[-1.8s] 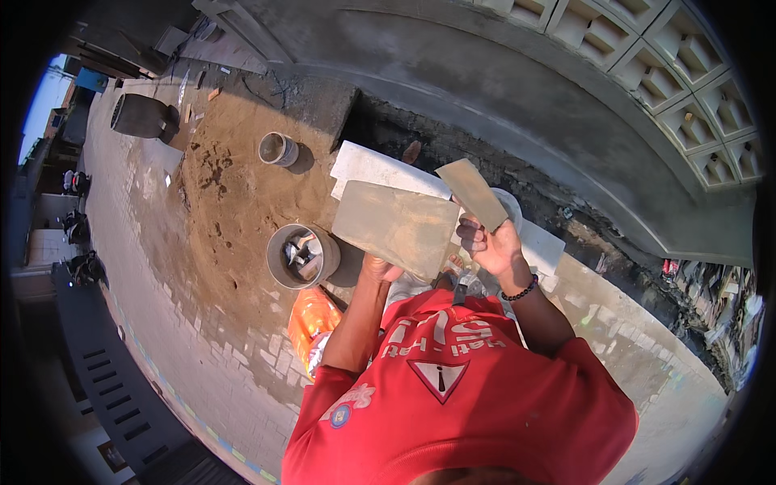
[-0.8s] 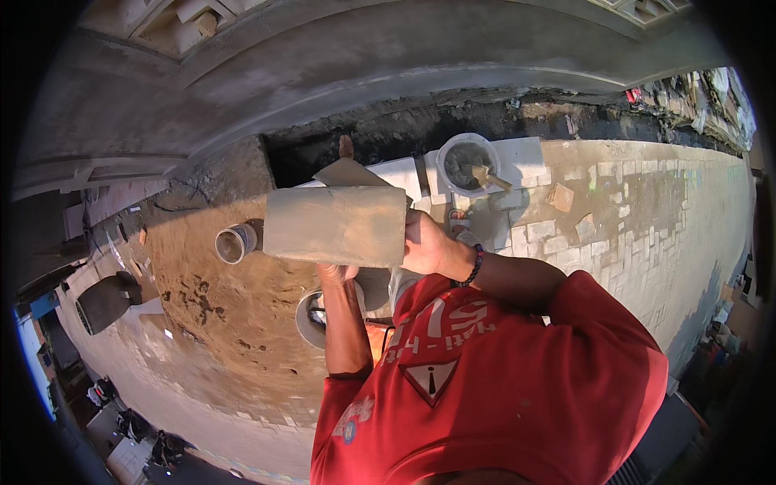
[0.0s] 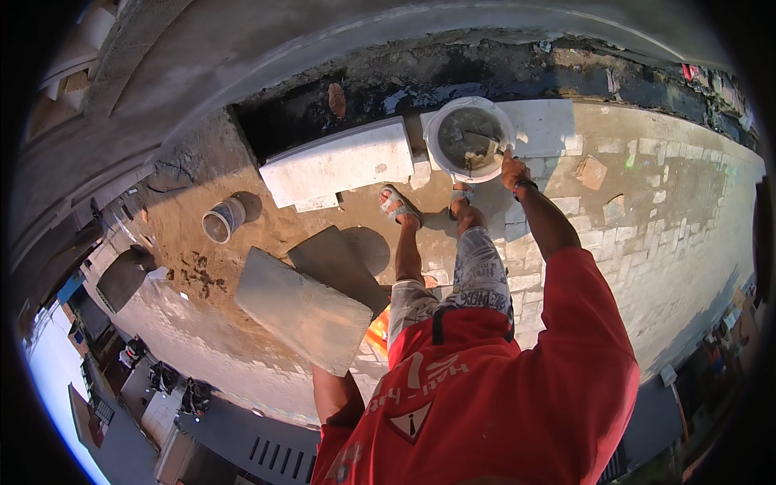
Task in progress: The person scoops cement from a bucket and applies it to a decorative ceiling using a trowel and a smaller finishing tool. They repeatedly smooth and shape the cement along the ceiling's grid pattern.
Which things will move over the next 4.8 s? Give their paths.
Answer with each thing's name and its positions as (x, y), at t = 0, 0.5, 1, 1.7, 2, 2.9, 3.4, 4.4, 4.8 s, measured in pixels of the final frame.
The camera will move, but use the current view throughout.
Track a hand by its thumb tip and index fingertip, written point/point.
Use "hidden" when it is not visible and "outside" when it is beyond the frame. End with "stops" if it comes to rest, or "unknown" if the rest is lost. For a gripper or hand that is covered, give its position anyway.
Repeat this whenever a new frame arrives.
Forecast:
large rectangular plastering float: hidden hidden hidden hidden hidden hidden (372, 231) (390, 304) (367, 292)
small rectangular finishing float: hidden hidden hidden hidden hidden hidden (413, 192) (494, 253) (468, 235)
wooden-handled cement trowel: (485, 149) (488, 149) (479, 157) (480, 147) (470, 152) (475, 162) (524, 179) (501, 230) (538, 220)
right hand: (507, 167)/(508, 156) (504, 164)/(508, 155) (488, 158)/(489, 161) (487, 164)/(491, 158) (480, 170)/(479, 164) (497, 176)/(492, 171) (564, 248)/(550, 222) (528, 277)/(534, 271) (555, 281)/(571, 268)

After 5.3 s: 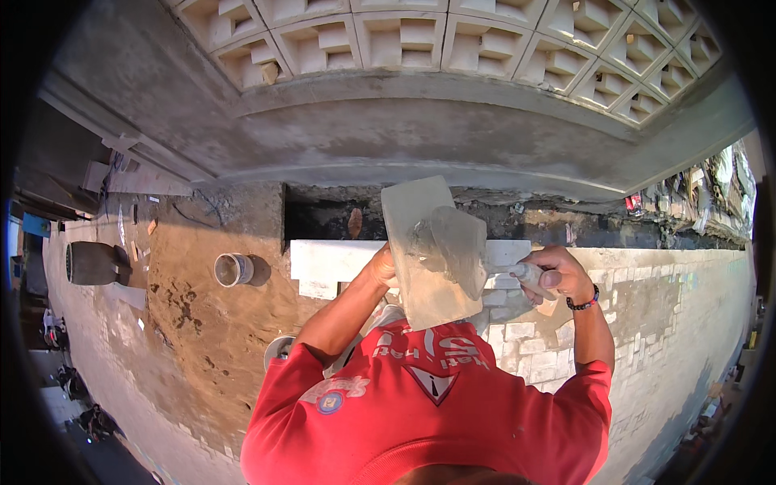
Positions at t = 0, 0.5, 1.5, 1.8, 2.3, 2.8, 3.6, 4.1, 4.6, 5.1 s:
large rectangular plastering float: (430, 252) (421, 249) (366, 275) (424, 243) (413, 270) (378, 247) (340, 225) (282, 233) (254, 269) (253, 276)
small rectangular finishing float: (473, 236) (465, 237) (397, 254) (474, 216) (449, 224) (421, 233) (436, 211) (394, 220) (389, 234) (401, 250)
wooden-handled cement trowel: (481, 261) (520, 279) (457, 265) hidden hidden hidden hidden (419, 272) (419, 272) hidden
left hand: (417, 248)/(442, 226) (412, 243)/(433, 225) (349, 267)/(368, 245) (399, 259)/(423, 224) (386, 273)/(411, 241) (353, 254)/(381, 227) (315, 238)/(350, 203) (266, 258)/(285, 221) (247, 287)/(254, 262) (244, 296)/(250, 275)
right hand: (548, 281)/(521, 276) (572, 280)/(557, 278) (463, 264)/(462, 259) (476, 260)/(459, 260) (463, 271)/(443, 263) (428, 248)/(407, 248) (450, 224)/(435, 213) (417, 233)/(395, 225) (408, 242)/(390, 233) (416, 259)/(402, 248)

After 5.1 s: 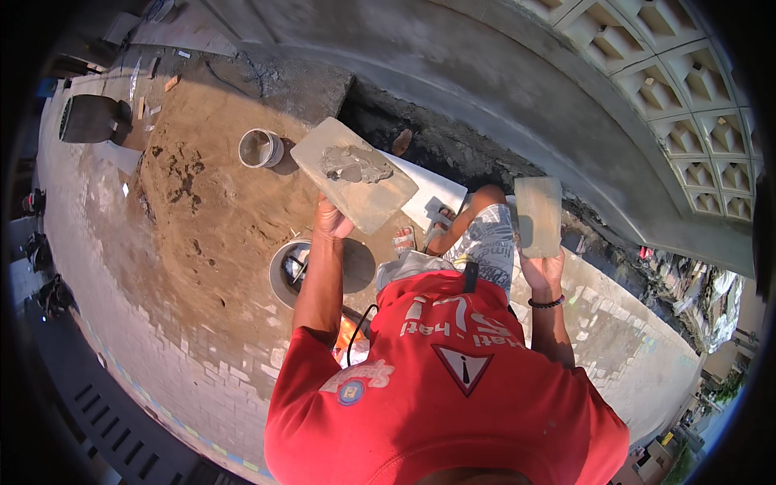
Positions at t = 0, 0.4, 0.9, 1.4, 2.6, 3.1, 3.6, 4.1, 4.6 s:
large rectangular plastering float: (354, 175) (422, 164) (465, 114) (526, 27) outside outside outside outside outside
small rectangular finishing float: (538, 217) (516, 197) (525, 140) (595, 78) hidden hidden hidden hidden hidden
left hand: (333, 197)/(346, 172) (400, 171)/(418, 143) (440, 115)/(462, 100) (499, 16)/(515, 23) outside outside stops
right hand: (551, 233)/(539, 216) (548, 206)/(533, 176) (544, 145)/(529, 121) (615, 79)/(588, 56) unknown

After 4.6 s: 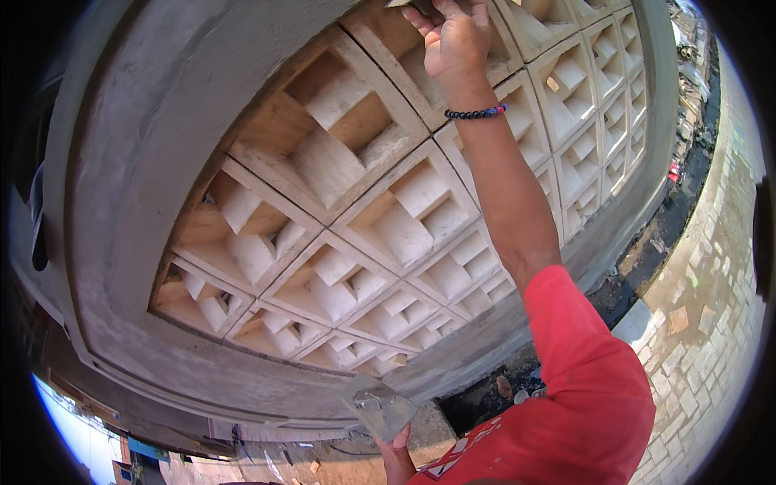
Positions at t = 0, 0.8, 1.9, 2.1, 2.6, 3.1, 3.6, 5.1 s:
large rectangular plastering float: (381, 407) (378, 411) (383, 396) (383, 397) (382, 399) (381, 400) (386, 391) (380, 401)
small rectangular finishing float: (412, 2) (441, 6) outside outside (362, 19) (502, 9) outside (438, 18)
left hand: (365, 414)/(373, 402) (365, 417)/(373, 404) (372, 402)/(379, 389) (369, 403)/(377, 391) (366, 405)/(374, 393) (368, 407)/(376, 395) (370, 398)/(379, 386) (368, 407)/(376, 394)
right hand: outside (474, 3)/outside outside outside (367, 20)/(395, 8) (498, 11)/outside outside (441, 35)/(457, 15)

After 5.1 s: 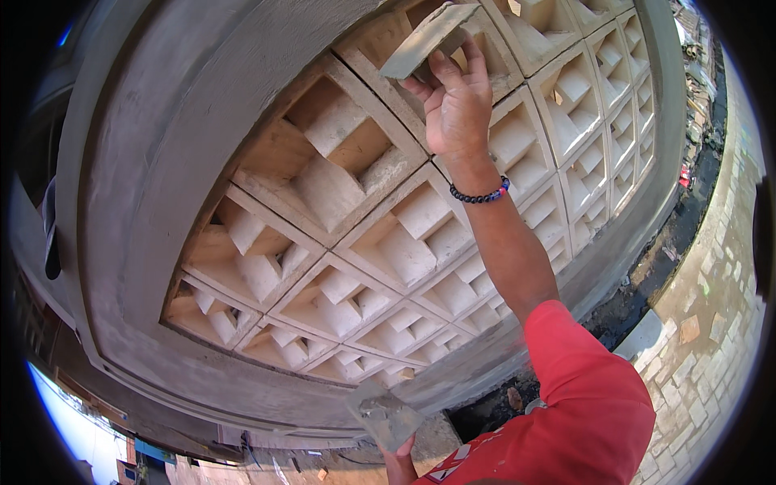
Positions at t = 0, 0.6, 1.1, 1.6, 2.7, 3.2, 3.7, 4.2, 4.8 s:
large rectangular plastering float: (384, 415) (389, 415) (375, 440) (369, 441) hidden hidden hidden hidden hidden
small rectangular finishing float: (429, 40) (409, 12) (250, 155) (291, 303) (372, 408) (378, 390) (380, 409) (404, 408) (392, 397)
left hand: (372, 421)/(381, 408) (373, 424)/(381, 414) (361, 446)/(366, 433) (353, 446)/(358, 434) unknown
right hand: (432, 59)/(450, 35) (441, 1)/outside (249, 174)/(279, 133) (297, 308)/(285, 279) (383, 405)/(364, 395) (372, 386)/(363, 379) (382, 397)/(366, 408) (406, 396)/(391, 404) (389, 393)/(378, 374)

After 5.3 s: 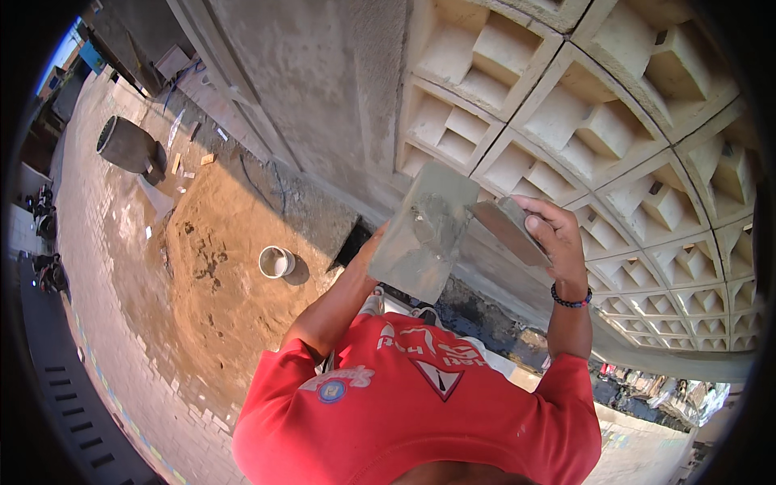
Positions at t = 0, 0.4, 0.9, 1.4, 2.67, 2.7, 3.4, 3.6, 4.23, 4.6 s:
large rectangular plastering float: (424, 232) (430, 225) (446, 213) (418, 199) (362, 199) (363, 200) (375, 201) (373, 201) (369, 201) (377, 203)
small rectangular finishing float: (509, 232) (507, 253) (495, 267) (624, 224) hidden hidden hidden hidden hidden hidden
left hand: (410, 210)/(435, 202) (415, 223)/(430, 205) (422, 213)/(433, 195) (400, 201)/(414, 191) (346, 202)/(362, 184) (346, 202)/(363, 184) (356, 205)/(372, 191) (355, 204)/(372, 191) (354, 206)/(371, 192) (358, 206)/(377, 195)
right hand: (529, 222)/(515, 203) (522, 238)/(508, 221) (510, 262)/(497, 244) (636, 253)/(635, 215) unknown

